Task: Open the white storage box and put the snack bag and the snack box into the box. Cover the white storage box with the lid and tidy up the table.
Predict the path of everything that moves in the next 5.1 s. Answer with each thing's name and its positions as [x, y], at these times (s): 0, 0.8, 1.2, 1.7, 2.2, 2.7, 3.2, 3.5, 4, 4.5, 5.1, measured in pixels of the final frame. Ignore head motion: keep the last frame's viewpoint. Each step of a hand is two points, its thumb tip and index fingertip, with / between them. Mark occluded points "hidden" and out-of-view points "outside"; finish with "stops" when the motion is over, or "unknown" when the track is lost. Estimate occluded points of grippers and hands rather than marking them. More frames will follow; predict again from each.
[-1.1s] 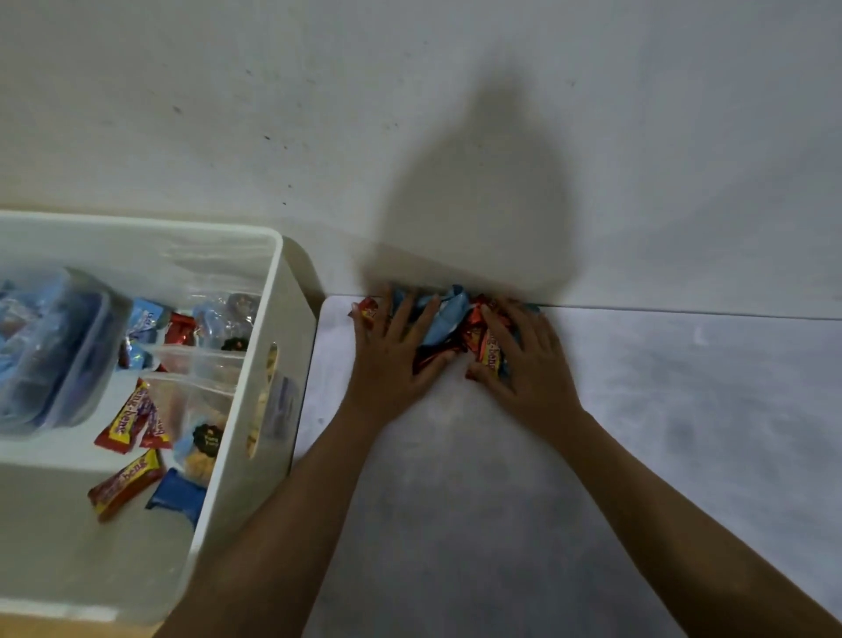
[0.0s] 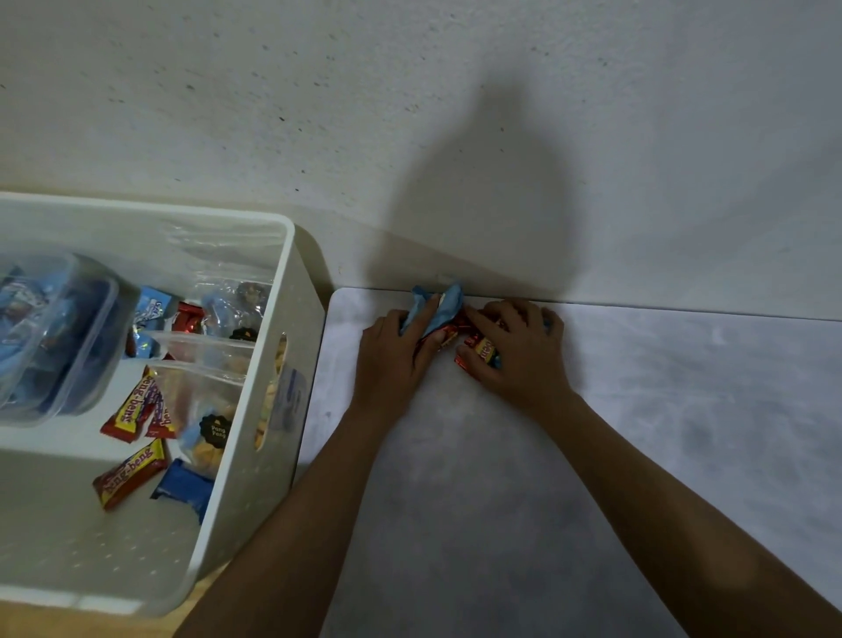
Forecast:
bunch of light blue and red snack packets: [429, 321] [426, 325] [425, 322] [428, 247] outside outside hidden hidden hidden hidden hidden
bunch of mostly red snack packets: [483, 343] [515, 346] [535, 369] [592, 357] [21, 380] outside hidden hidden hidden hidden hidden
left hand: [440, 325]/[431, 293] [432, 332]/[419, 310] [432, 329]/[419, 306] [430, 260]/[430, 194] outside outside outside outside outside outside outside
right hand: [464, 344]/[470, 310] [499, 337]/[504, 323] [525, 351]/[526, 335] [575, 329]/[579, 294] outside outside outside outside outside outside outside

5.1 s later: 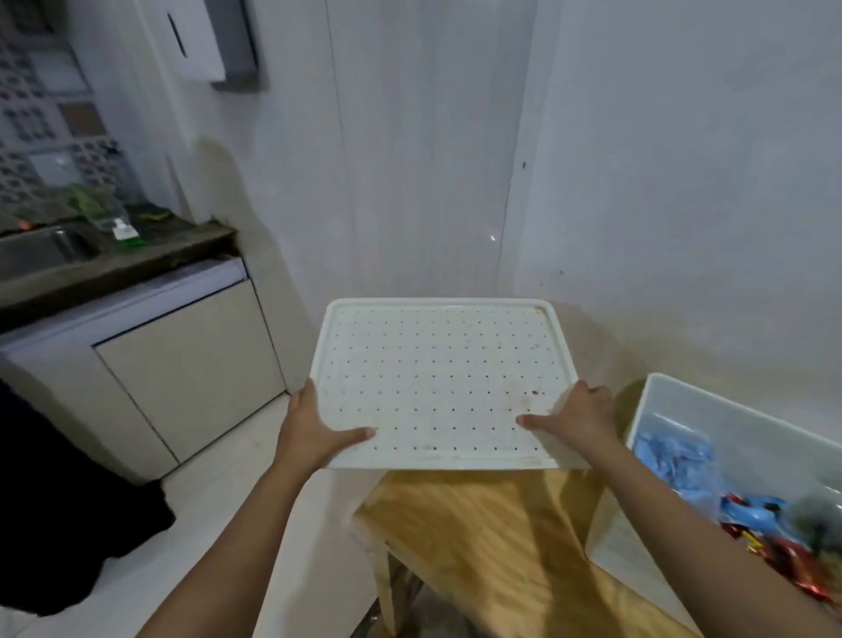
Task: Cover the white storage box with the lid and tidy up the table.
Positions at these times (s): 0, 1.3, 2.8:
white perforated lid: [445, 381] [802, 515] [808, 523]
left hand: [377, 433]/[311, 379] [725, 510]/[641, 420] [783, 538]/[730, 463]
right hand: [513, 417]/[576, 388] outside outside

